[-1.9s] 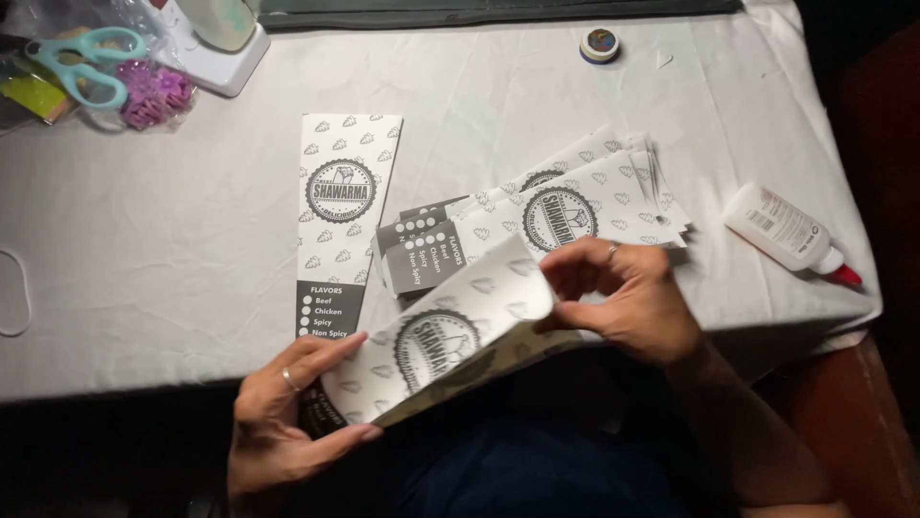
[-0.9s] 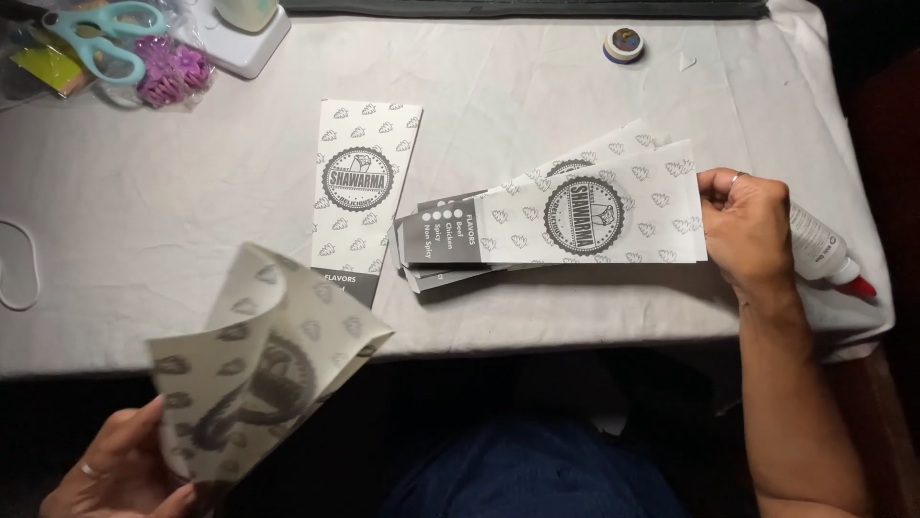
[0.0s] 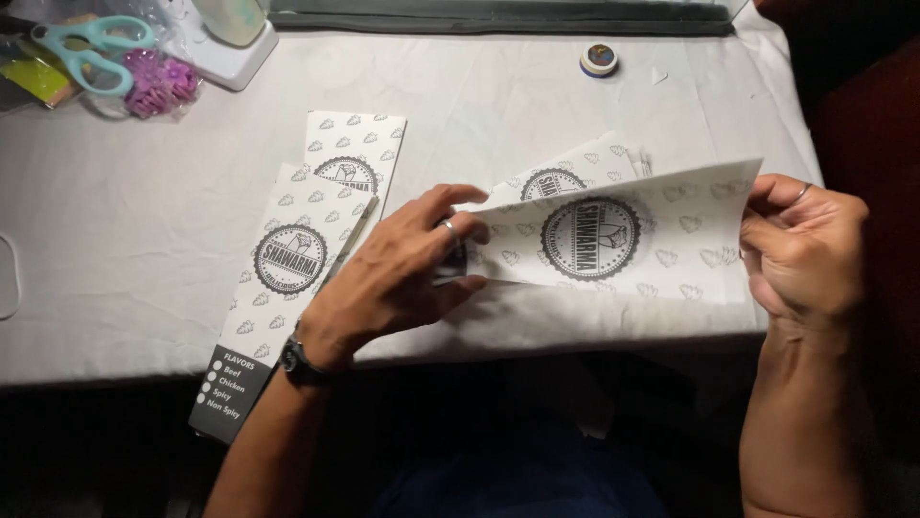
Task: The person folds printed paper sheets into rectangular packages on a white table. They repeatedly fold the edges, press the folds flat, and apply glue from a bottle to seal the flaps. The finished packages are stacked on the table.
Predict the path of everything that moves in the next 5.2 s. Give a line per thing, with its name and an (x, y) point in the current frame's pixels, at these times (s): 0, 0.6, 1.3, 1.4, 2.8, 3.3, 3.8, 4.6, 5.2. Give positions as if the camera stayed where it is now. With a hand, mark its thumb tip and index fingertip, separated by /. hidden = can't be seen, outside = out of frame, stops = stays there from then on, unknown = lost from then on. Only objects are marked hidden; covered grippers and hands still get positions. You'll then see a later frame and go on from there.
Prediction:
stack of printed shawarma wrappers: (546, 194) (546, 194) (546, 194) (546, 194) (516, 232) (524, 232) stops
bundle of folded shawarma wrappers: (280, 292) (280, 292) (280, 292) (280, 292) (280, 292) (281, 296) (317, 303) (457, 304) (366, 316)
printed shawarma wrapper sheet: (589, 239) (554, 182) (557, 206) (561, 200) hidden hidden hidden hidden hidden
left hand: (488, 288)/(481, 237) (107, 336)/(105, 333) (462, 247)/(459, 219) (482, 251)/(480, 214) (502, 247)/(485, 185) (321, 327)/(226, 245) (308, 352)/(272, 260) (432, 374)/(415, 262) (330, 395)/(303, 297)
right hand: (724, 224)/(728, 188) (674, 184)/(677, 180) (686, 208)/(672, 198) (692, 211)/(684, 185) (550, 249)/(554, 182) (570, 244)/(573, 164) (572, 212)/(559, 181) (585, 237)/(581, 224) (670, 183)/(679, 171)

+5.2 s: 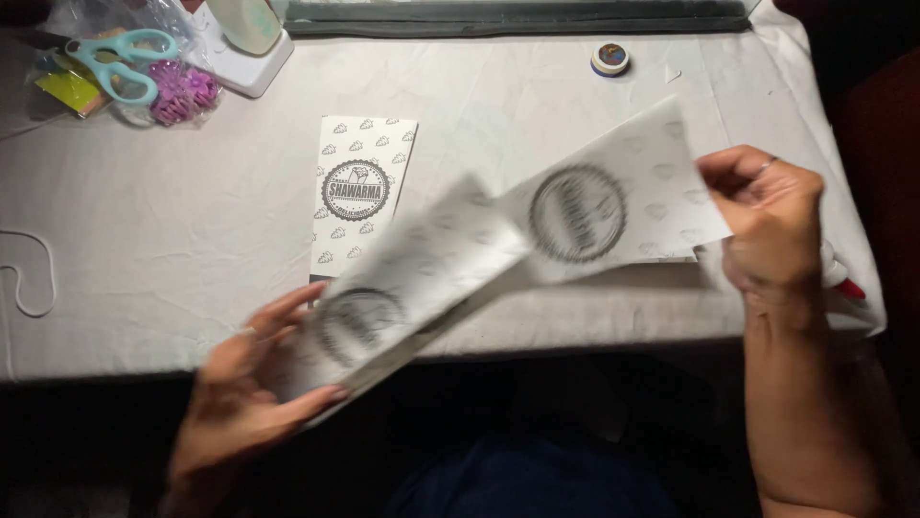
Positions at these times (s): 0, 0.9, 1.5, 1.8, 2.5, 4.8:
bundle of folded shawarma wrappers: (377, 314) (426, 340) (314, 283) (475, 223) (708, 237) hidden
left hand: (343, 390)/(317, 295) (409, 404)/(396, 300) (303, 331)/(265, 253) (456, 273)/(455, 182) (517, 303)/(491, 116) (493, 235)/(497, 226)
right hand: (682, 181)/(690, 168) (607, 258)/(606, 244) (775, 211)/(789, 185) outside (839, 276)/(838, 279) outside

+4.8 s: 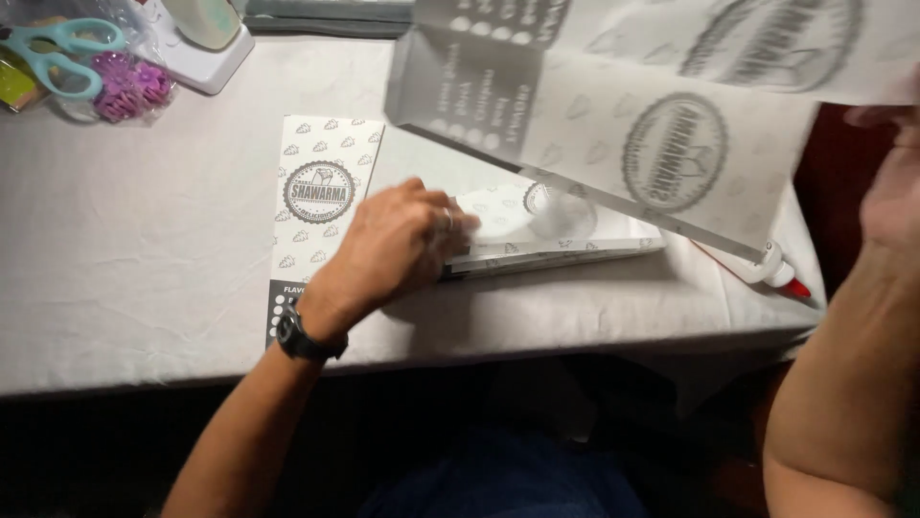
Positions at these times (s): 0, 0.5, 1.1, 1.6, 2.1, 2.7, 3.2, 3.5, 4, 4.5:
left hand: (470, 239)/(474, 230) (366, 238)/(319, 286) (469, 288)/(483, 183) (511, 288)/(490, 179) (489, 254)/(480, 200) (494, 270)/(483, 205) (507, 285)/(488, 210) (513, 289)/(503, 217) (487, 307)/(486, 182) (504, 258)/(489, 200)
right hand: outside/(918, 71) (681, 192)/(661, 185) (579, 298)/(515, 165) (549, 280)/(528, 159) (539, 243)/(537, 209) (521, 307)/(512, 270) (523, 318)/(514, 273) (624, 288)/(632, 259) (592, 285)/(519, 175) (509, 262)/(492, 200)

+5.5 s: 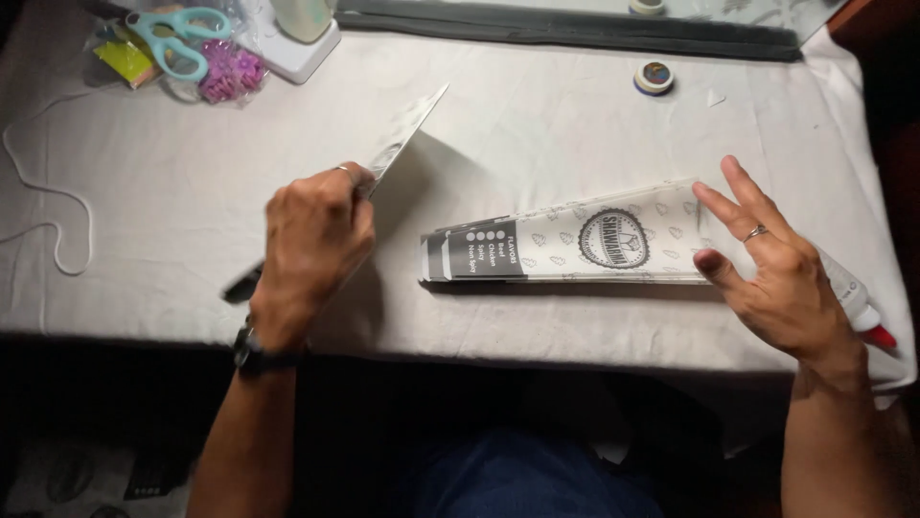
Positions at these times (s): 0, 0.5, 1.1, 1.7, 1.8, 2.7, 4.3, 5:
stack of printed shawarma wrappers: (568, 245) (568, 245) (568, 245) (568, 245) (568, 245) (568, 245) (568, 245) (602, 241)
flat folded shawarma wrapper: (359, 180) (527, 271) (537, 277) (529, 278) (530, 279) (507, 304) (408, 175) hidden
left hand: (349, 203)/(367, 182) (488, 322)/(503, 241) (513, 378)/(497, 273) (495, 342)/(489, 281) (488, 327)/(490, 282) (436, 370)/(434, 307) (367, 320)/(353, 204) (534, 316)/(574, 179)
right hand: (698, 258)/(699, 192) (655, 244)/(676, 218) (671, 258)/(675, 229) (686, 246)/(670, 234) (679, 247)/(667, 232) (704, 258)/(720, 226) (719, 225)/(714, 216) (649, 335)/(623, 183)

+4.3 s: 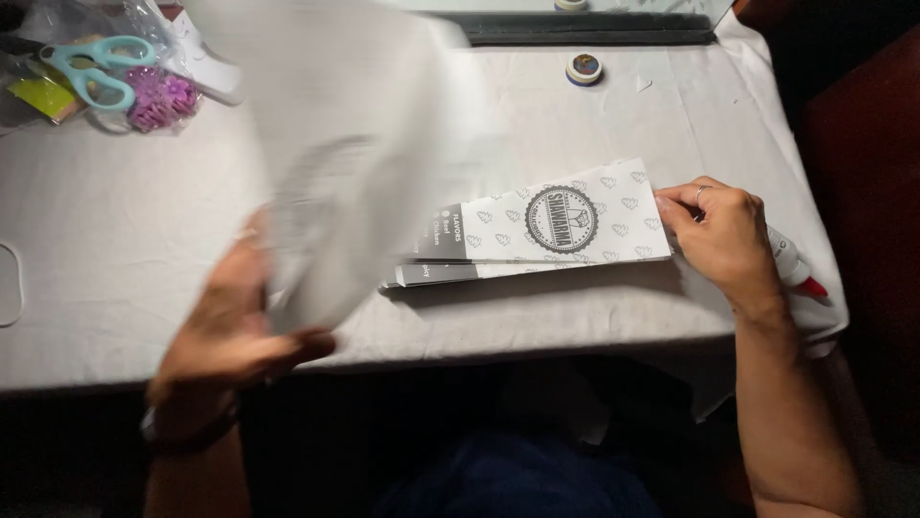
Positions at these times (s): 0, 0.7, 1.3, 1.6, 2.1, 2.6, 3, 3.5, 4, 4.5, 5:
stack of printed shawarma wrappers: (529, 237) (550, 229) (502, 236) (484, 252) (460, 225) (490, 242) (542, 256) (710, 67) (665, 93) (523, 184) (529, 175)
left hand: (325, 336)/(300, 222) (498, 312)/(520, 175) (494, 290)/(499, 179) (519, 252)/(506, 191) (463, 260)/(437, 196) (467, 266)/(426, 193) (468, 282)/(382, 199) (592, 220)/(476, 103) (571, 191)/(556, 148) (522, 188)/(534, 182) (537, 226)/(547, 121)
right hand: (661, 205)/(656, 197) (609, 317)/(566, 174) (593, 278)/(549, 168) (533, 246)/(519, 190) (598, 232)/(600, 165) (576, 225)/(543, 182) (578, 222)/(550, 195) (626, 170)/(656, 114) (582, 194)/(610, 155) (584, 166)/(569, 156) (583, 161)/(560, 138)

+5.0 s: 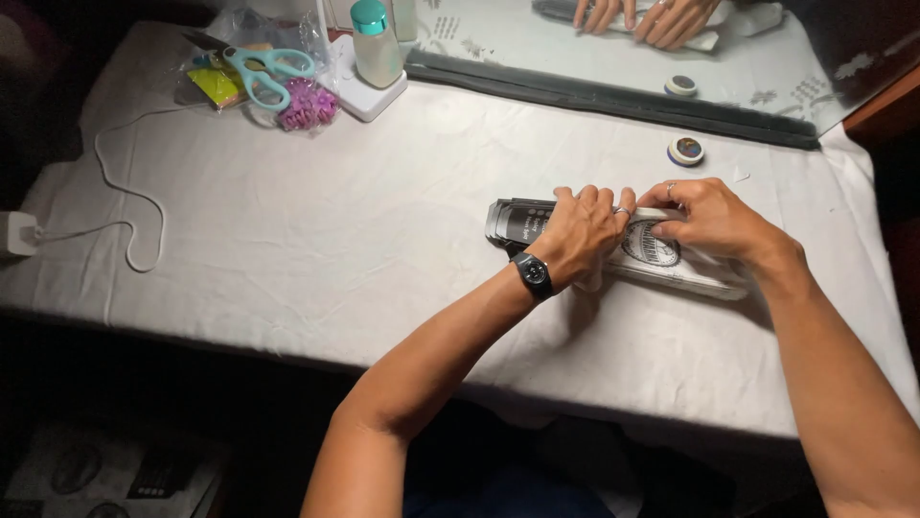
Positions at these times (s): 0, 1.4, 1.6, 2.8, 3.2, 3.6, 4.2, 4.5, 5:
left hand: (598, 283)/(629, 190) (615, 299)/(618, 189) (616, 295)/(618, 188) (602, 285)/(645, 188) (609, 282)/(679, 212) (641, 343)/(714, 252) (656, 338)/(713, 259) (674, 316)/(713, 261) (669, 309)/(696, 264)
right hand: (657, 234)/(638, 208) (670, 288)/(626, 198) (669, 290)/(625, 192) unknown

